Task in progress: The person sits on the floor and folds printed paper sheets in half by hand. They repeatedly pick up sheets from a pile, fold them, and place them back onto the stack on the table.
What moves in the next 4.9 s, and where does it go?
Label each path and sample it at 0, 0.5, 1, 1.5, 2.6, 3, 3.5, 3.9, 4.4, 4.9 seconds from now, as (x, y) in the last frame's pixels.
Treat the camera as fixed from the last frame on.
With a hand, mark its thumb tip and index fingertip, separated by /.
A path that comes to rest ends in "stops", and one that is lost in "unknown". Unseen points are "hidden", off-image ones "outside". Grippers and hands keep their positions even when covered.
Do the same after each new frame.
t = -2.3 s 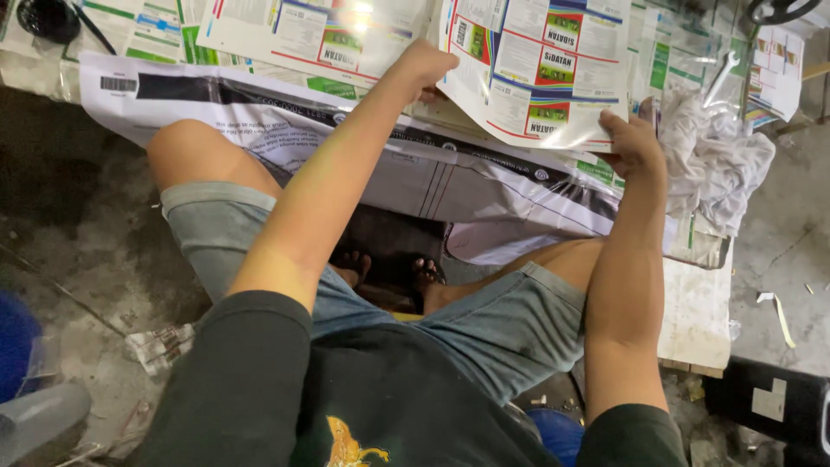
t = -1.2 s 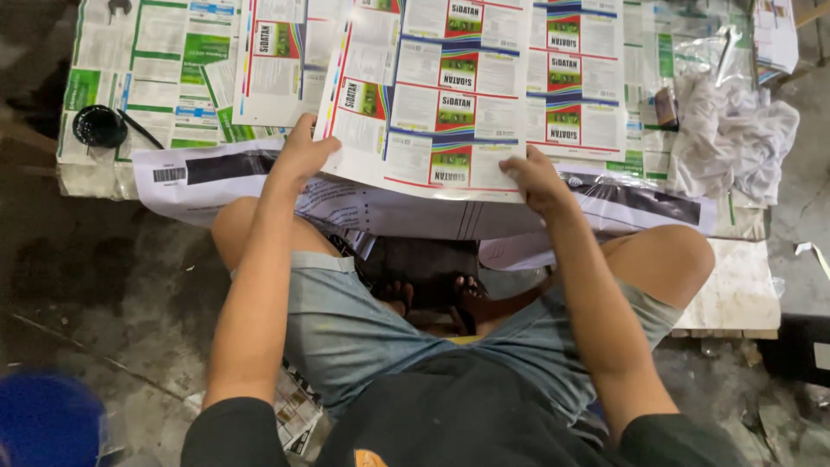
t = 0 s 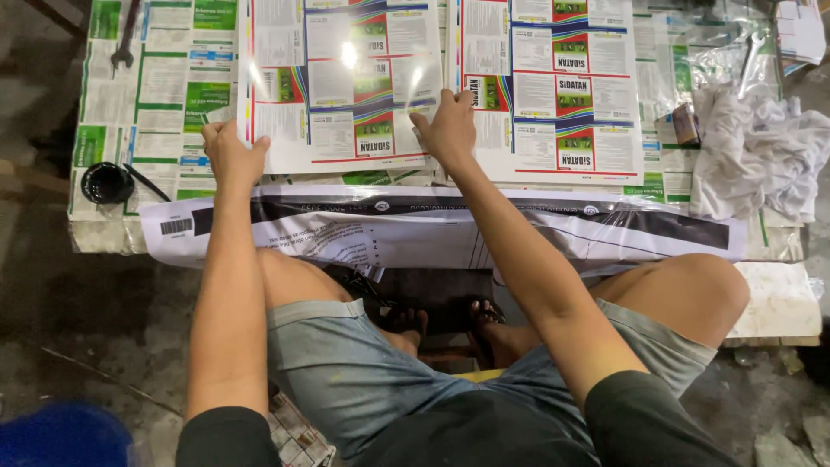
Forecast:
printed label sheet: hidden (354, 59) (541, 91) (561, 66) (566, 67) (575, 58) (572, 59) (576, 50) (563, 53) (565, 15)
printed label sheet: hidden hidden (342, 63) (342, 63) (343, 70) (341, 52) (332, 46) (343, 28) (338, 13) hidden
printed label sheet: hidden hidden hidden hidden hidden hidden hidden hidden (329, 98) (342, 64)
left hand: (267, 142)/(244, 128) (262, 134)/(235, 119) (299, 180)/(276, 119) (285, 182)/(273, 135) (324, 151)/(322, 148) (315, 129)/(321, 106) (310, 135)/(316, 128) (328, 101)/(332, 94) (349, 122)/(344, 94) (358, 173)/(356, 126)
right hand: (414, 119)/(443, 93) (422, 81)/(434, 53) (621, 152)/(621, 129) (632, 132)/(631, 115) (579, 166)/(571, 163) (579, 160)/(594, 158) (570, 154)/(561, 152) (575, 146)/(568, 136) (573, 144)/(562, 128) (569, 130)/(556, 99)

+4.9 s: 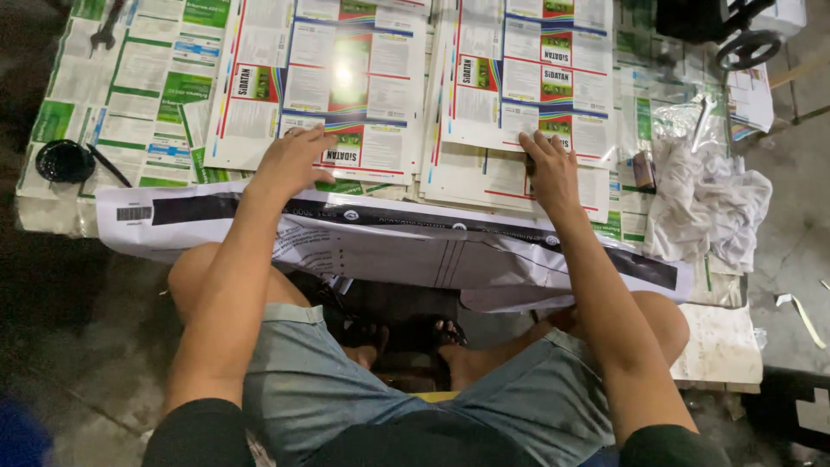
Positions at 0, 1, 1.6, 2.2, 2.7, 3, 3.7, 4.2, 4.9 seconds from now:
printed label sheet: (532, 58) (524, 38) hidden hidden hidden hidden hidden hidden hidden
printed label sheet: (322, 75) (302, 66) (329, 50) (336, 22) (331, 7) hidden hidden hidden hidden
printed label sheet: hidden (520, 132) (520, 132) (541, 96) (527, 96) (520, 82) (519, 51) (528, 44) (534, 16)
printed label sheet: hidden hidden hidden hidden (313, 93) (313, 93) (309, 74) (311, 60) (312, 55)
left hand: (327, 181)/(330, 135) (316, 145)/(329, 112) (327, 146)/(339, 124) (330, 105)/(343, 84) (340, 188)/(329, 133) (329, 184)/(331, 143) (335, 160)/(337, 154) (330, 147)/(334, 125) (329, 159)/(345, 133)
right hand: (532, 163)/(521, 133) (510, 173)/(518, 135) (523, 230)/(520, 195) (549, 185)/(548, 175) (524, 199)/(511, 172) (517, 181)/(510, 156) (526, 159)/(513, 125) (527, 138)/(519, 111) (523, 224)/(518, 195)

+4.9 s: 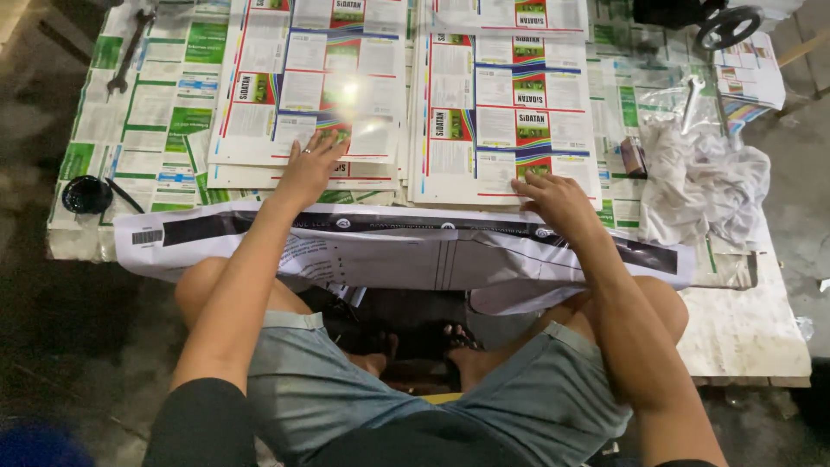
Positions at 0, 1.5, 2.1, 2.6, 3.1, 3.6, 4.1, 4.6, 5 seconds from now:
printed label sheet: (311, 71) (317, 19) hidden hidden hidden hidden hidden hidden hidden
printed label sheet: (506, 110) (506, 87) (510, 51) (508, 27) outside outside hidden hidden hidden
printed label sheet: hidden (304, 107) (315, 82) (318, 68) (305, 81) (315, 42) (328, 14) outside outside
printed label sheet: hidden hidden hidden hidden (501, 120) (505, 94) (505, 81) (507, 77) (512, 55)
left hand: (335, 165)/(347, 140) (346, 196)/(347, 145) (335, 171)/(339, 163) (343, 160)/(350, 134) (342, 172)/(347, 147) (350, 142)/(354, 119) (360, 119)/(359, 89) (336, 185)/(332, 145) (335, 173)/(335, 162)
right hand: (521, 209)/(514, 182) (528, 192)/(506, 163) (531, 150)/(514, 123) (515, 122)/(519, 97) (516, 209)/(504, 184) (525, 187)/(527, 186) (529, 182)/(520, 170) (512, 197)/(500, 163) (514, 164)/(507, 137)

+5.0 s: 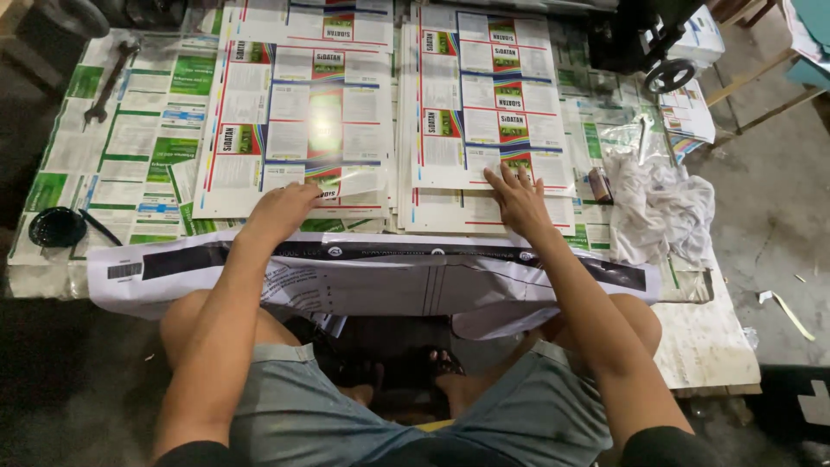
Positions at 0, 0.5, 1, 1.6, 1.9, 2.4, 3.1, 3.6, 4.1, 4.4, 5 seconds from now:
printed label sheet: (490, 97) (481, 71) (479, 46) (479, 46) hidden hidden hidden hidden hidden hidden hidden
printed label sheet: (298, 127) (298, 102) (296, 116) (301, 93) (304, 91) (306, 74) (310, 36) hidden hidden hidden hidden
printed label sheet: hidden hidden (483, 161) (486, 130) (483, 116) (485, 102) (486, 94) (475, 75) (477, 40) stops
printed label sheet: hidden hidden hidden hidden hidden hidden (294, 130) (292, 115) (295, 107) (293, 112) (302, 79)
printed label sheet: hidden hidden hidden hidden hidden hidden hidden hidden (479, 153) (479, 153) (485, 123)
left hand: (318, 206)/(318, 196) (314, 192)/(320, 168) (329, 206)/(333, 182) (328, 173)/(335, 152) (331, 164)/(339, 141) (335, 146)/(340, 114) (322, 218)/(325, 180) (321, 202)/(315, 202) (319, 194)/(323, 182) (318, 192)/(321, 184) (317, 163)/(328, 157)
right hand: (492, 195)/(485, 169) (488, 154)/(483, 132) (492, 241)/(484, 207) (498, 220)/(506, 216) (498, 222)/(508, 215) (523, 176)/(515, 156) (497, 190)/(486, 165) (492, 161)/(486, 140) (495, 246)/(491, 205) (502, 228)/(490, 207) (511, 217)/(512, 215)

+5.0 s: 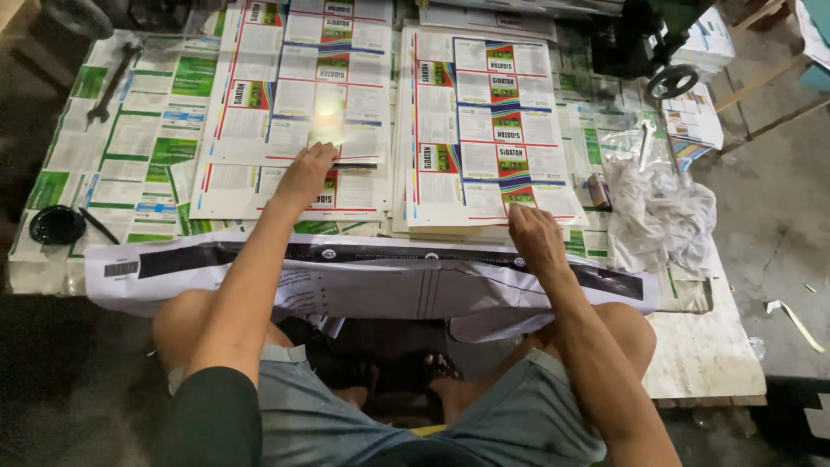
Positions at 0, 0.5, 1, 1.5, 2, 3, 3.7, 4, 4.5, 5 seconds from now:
printed label sheet: (309, 80) (309, 68) (310, 51) hidden hidden hidden hidden hidden hidden hidden
printed label sheet: (490, 127) (484, 120) (489, 119) (487, 92) (487, 75) (488, 40) hidden hidden hidden hidden
printed label sheet: hidden (290, 152) (290, 152) (275, 123) (277, 103) (302, 101) (308, 79) (308, 49) (308, 49) hidden
printed label sheet: hidden hidden hidden hidden (483, 179) (487, 139) (485, 118) (489, 119) (479, 109) (479, 87)
printed label sheet: hidden hidden hidden hidden hidden hidden hidden (291, 142) (291, 142) (293, 115)
left hand: (322, 164)/(332, 157) (337, 161)/(338, 142) (327, 210)/(326, 176) (320, 198)/(321, 200) (314, 178)/(315, 167) (321, 178)/(328, 160) (333, 155)/(336, 127) (326, 188)/(319, 155) (317, 218)/(318, 187) (314, 202)/(320, 197)
right hand: (514, 222)/(516, 219) (522, 204)/(509, 188) (516, 211)/(497, 191) (512, 182)/(497, 161) (516, 163)/(500, 137) (514, 232)/(508, 229) (524, 199)/(521, 180) (515, 223)/(495, 200) (510, 211)/(494, 180) (514, 177)/(498, 154)

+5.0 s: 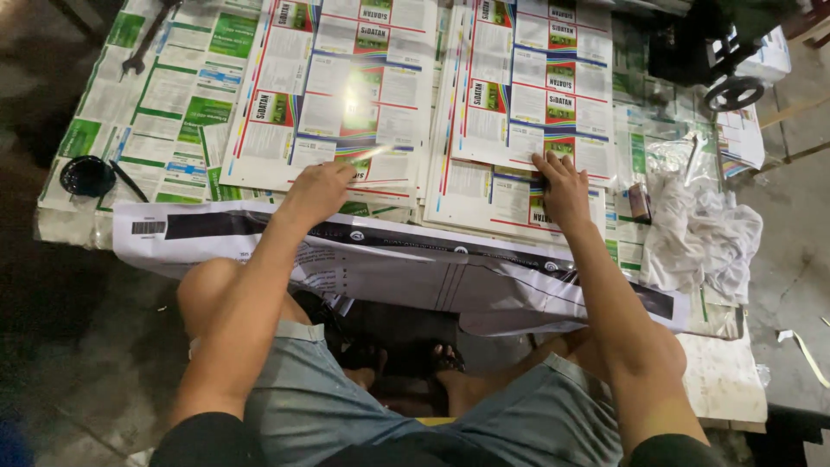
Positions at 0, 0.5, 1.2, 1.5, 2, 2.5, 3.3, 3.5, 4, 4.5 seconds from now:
printed label sheet: (538, 84) (555, 40) (555, 40) (555, 40) hidden hidden hidden hidden hidden hidden
printed label sheet: (335, 91) (331, 75) (336, 69) (344, 62) (353, 45) (360, 30) hidden hidden hidden hidden
printed label sheet: hidden (516, 170) (524, 139) (528, 126) (544, 110) (543, 117) (541, 83) (542, 76) (550, 55) (550, 55)
printed label sheet: hidden hidden hidden hidden hidden (334, 114) (334, 88) (341, 79) (333, 90) (348, 70)
printed label sheet: hidden hidden hidden hidden hidden hidden hidden hidden (521, 168) (532, 139)
left hand: (342, 183)/(348, 178) (350, 163)/(355, 136) (352, 163)/(364, 141) (358, 154)/(369, 132) (367, 128)/(378, 95) (350, 202)/(351, 154) (352, 176)/(356, 161) (349, 157)/(352, 140) (341, 183)/(361, 160) (351, 163)/(364, 142)
right hand: (548, 180)/(535, 155) (531, 195)/(531, 164) (534, 225)/(533, 226) (524, 234)/(542, 231) (571, 191)/(566, 173) (532, 212)/(528, 189) (550, 176)/(533, 151) (551, 171)/(535, 144) (509, 252)/(509, 208) (534, 228)/(531, 227)

